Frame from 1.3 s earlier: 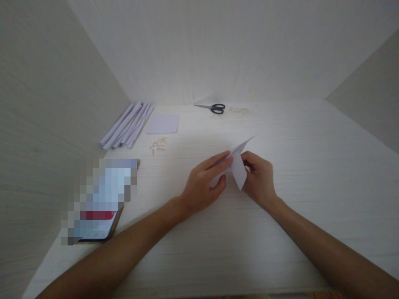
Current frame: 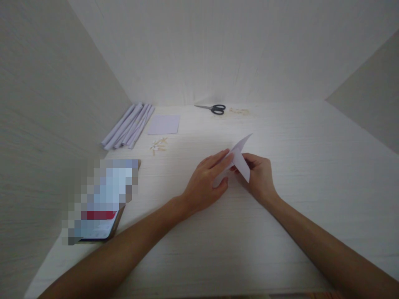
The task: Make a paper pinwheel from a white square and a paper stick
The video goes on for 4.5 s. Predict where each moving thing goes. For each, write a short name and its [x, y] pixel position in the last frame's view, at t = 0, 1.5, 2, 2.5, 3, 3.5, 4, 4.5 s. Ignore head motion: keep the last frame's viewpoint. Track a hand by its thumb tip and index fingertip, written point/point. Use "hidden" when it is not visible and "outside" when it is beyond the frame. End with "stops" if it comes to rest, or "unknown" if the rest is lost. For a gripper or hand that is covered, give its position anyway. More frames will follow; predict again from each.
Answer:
white paper pinwheel: [239, 161] [241, 160] [242, 160] [240, 158] [238, 158] [227, 161] stops
right hand: [233, 166]/[231, 164] [237, 168]/[235, 169] [238, 166]/[237, 172] [235, 167]/[234, 166] [234, 166]/[234, 167] [233, 166]/[229, 172] [235, 166]/[231, 161] [237, 163]/[231, 162]

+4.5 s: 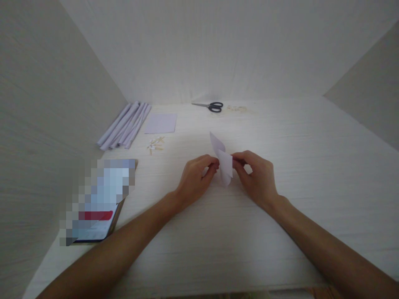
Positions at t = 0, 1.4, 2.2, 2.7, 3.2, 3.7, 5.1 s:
left hand: [215, 165]/[222, 167] [220, 168]/[222, 171] [221, 168]/[223, 175] [219, 170]/[222, 179] [220, 168]/[221, 176] [220, 170]/[222, 179] [220, 163]/[224, 166]
right hand: [234, 161]/[228, 161] [228, 163]/[231, 162] [231, 163]/[228, 166] [230, 164]/[228, 169] [226, 163]/[227, 165] [225, 166]/[227, 169] [218, 180]/[227, 145]

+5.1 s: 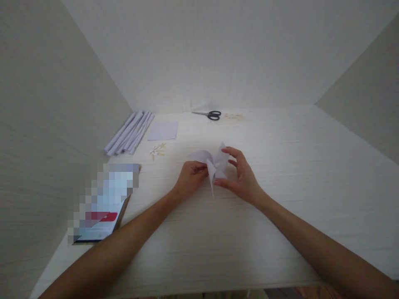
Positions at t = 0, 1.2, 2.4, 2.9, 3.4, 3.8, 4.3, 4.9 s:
white paper pinwheel: [214, 165] [214, 165] [219, 168] [220, 169] [218, 170] [218, 171] [216, 172] [218, 174]
left hand: [216, 168]/[221, 171] [212, 170]/[212, 176] [217, 174]/[217, 179] [216, 173]/[221, 178] [216, 173]/[222, 177] [215, 174]/[220, 179] [212, 175]/[215, 181] [210, 175]/[217, 181]
right hand: [214, 183]/[222, 151] [227, 167]/[227, 146] [224, 172]/[222, 156] [229, 168]/[232, 152] [223, 173]/[221, 173] [224, 170]/[223, 172] [224, 173]/[220, 173] [221, 172]/[222, 175]

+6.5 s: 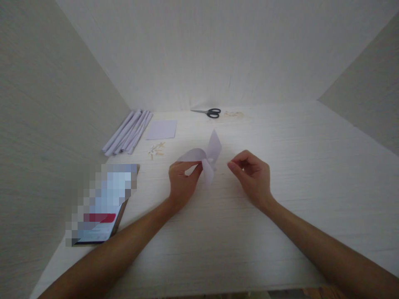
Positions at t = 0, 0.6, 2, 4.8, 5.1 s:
white paper pinwheel: [207, 158] [222, 169] [218, 170] [222, 169] [225, 167]
left hand: [203, 163]/[207, 163] [212, 169]/[217, 169] [214, 167]/[216, 169] unknown
right hand: [228, 163]/[231, 166] [223, 169]/[224, 176] [220, 174]/[221, 177] [222, 175]/[225, 179] [223, 174]/[225, 176]

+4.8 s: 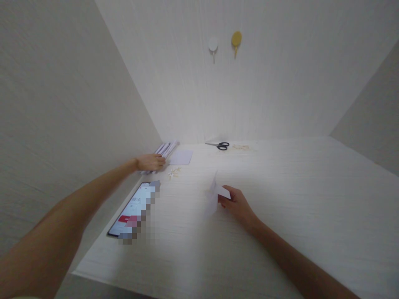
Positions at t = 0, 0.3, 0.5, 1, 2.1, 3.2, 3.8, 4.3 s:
white paper pinwheel: [216, 192] [219, 190] [222, 186] [227, 185] [208, 193] stops
rolled white paper stick: hidden [164, 144] [178, 141] [211, 198] [217, 193] [210, 184] stops
right hand: [217, 197]/[219, 200] [218, 196]/[219, 198] [223, 188]/[224, 192] [229, 190]/[227, 188] [222, 192]/[213, 208] [218, 196]/[218, 193] [218, 196]/[219, 198] [220, 200]/[217, 202]

